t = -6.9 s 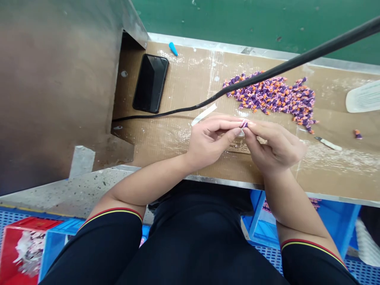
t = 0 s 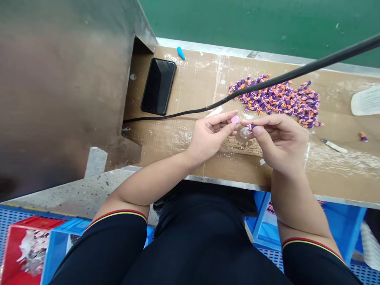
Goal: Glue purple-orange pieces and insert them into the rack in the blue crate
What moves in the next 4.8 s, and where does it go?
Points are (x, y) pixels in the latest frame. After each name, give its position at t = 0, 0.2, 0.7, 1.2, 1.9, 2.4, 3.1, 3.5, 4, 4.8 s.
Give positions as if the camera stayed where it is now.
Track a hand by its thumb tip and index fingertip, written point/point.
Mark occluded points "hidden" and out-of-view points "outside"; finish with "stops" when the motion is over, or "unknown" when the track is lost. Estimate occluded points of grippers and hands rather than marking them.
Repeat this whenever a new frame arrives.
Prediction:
small purple-orange figure piece: (251, 127) (249, 128) (247, 128) (248, 125) (245, 126) (247, 128) (262, 124) (310, 161) (307, 165) (365, 239)
small pink disc: (235, 120) (235, 121) (239, 121) (240, 122) (242, 125) (245, 126) (260, 122) (307, 161) (305, 164) (360, 236)
left hand: (245, 124)/(242, 115) (243, 124)/(243, 115) (244, 124)/(240, 121) (246, 121)/(239, 123) (248, 127)/(243, 127) (251, 134)/(249, 133) (253, 144)/(259, 125) (246, 145)/(257, 130) (243, 144)/(249, 133) (234, 150)/(238, 148)
right hand: (250, 126)/(249, 126) (248, 129)/(247, 128) (244, 130)/(245, 126) (244, 128)/(241, 123) (243, 129)/(241, 127) (243, 133)/(243, 132) (261, 128)/(262, 123) (310, 162)/(304, 163) (303, 166)/(303, 165) (367, 244)/(350, 229)

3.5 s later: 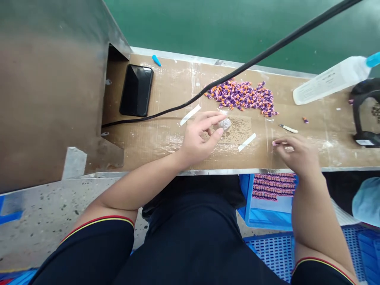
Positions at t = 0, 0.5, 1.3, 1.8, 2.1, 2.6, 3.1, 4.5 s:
small purple-orange figure piece: (275, 143) (274, 147) (319, 191) (319, 195) (313, 193) (285, 199) (281, 200) hidden
small pink disc: (273, 143) (272, 146) (315, 190) (315, 195) (310, 192) hidden hidden hidden
left hand: (222, 132)/(229, 118) (220, 132)/(223, 122) (214, 140)/(217, 137) (213, 140)/(218, 139) (216, 141)/(217, 138) stops
right hand: (275, 143)/(272, 146) (272, 148)/(271, 148) (319, 193)/(309, 188) (322, 200)/(312, 192) (317, 196)/(306, 189) (282, 196)/(284, 199) (281, 201)/(277, 199) (247, 116)/(246, 116)

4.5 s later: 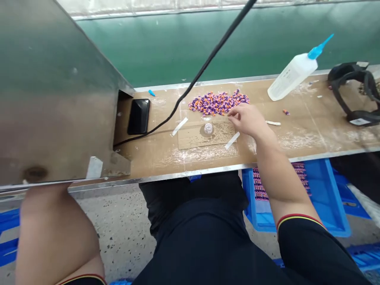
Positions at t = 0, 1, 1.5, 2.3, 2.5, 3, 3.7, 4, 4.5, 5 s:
small purple-orange figure piece: hidden (220, 105) (209, 124) (208, 114) (208, 115) (201, 117) (198, 119) (199, 118) (197, 120) (196, 121)
small pink disc: hidden hidden hidden hidden (203, 125) (194, 121) (192, 122) (193, 121) (191, 117) (194, 120)
right hand: (228, 119)/(227, 119) (220, 107)/(216, 109) (212, 124)/(209, 126) (212, 114)/(208, 117) (210, 117)/(207, 119) (200, 116)/(201, 119) (196, 118)/(199, 120) (198, 117)/(198, 119) (197, 122)/(193, 121) (196, 123)/(194, 123)

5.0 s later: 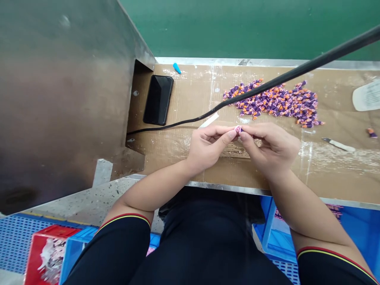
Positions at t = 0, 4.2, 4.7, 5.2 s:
right hand: (238, 133)/(234, 132) (309, 137)/(302, 135) (255, 114)/(250, 117) (263, 118)/(259, 113)

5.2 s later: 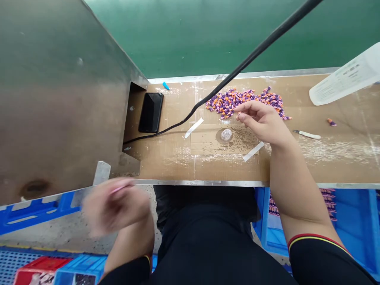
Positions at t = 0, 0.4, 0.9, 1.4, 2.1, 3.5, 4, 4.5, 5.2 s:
small purple-orange figure piece: (236, 115) (228, 131) (227, 133) (222, 126) (223, 123) (217, 131) (217, 132) (220, 132) (229, 124)
small pink disc: (122, 188) (219, 127) (210, 127) (207, 126) (211, 127) (213, 131) (213, 131) (215, 130) (211, 124)
left hand: (125, 170)/(144, 147) (221, 131)/(226, 125) (213, 129)/(216, 121) (214, 127)/(212, 128) (217, 127)/(215, 131) (214, 135)/(214, 135) (215, 139)/(216, 135) (216, 138)/(219, 133) (211, 131)/(212, 128)
right hand: (234, 117)/(233, 114) (229, 132)/(229, 131) (228, 133)/(227, 134) (221, 125)/(226, 125) (220, 125)/(226, 125) (216, 136)/(217, 138) (215, 137)/(217, 137) (218, 137)/(219, 137) (229, 127)/(225, 127)

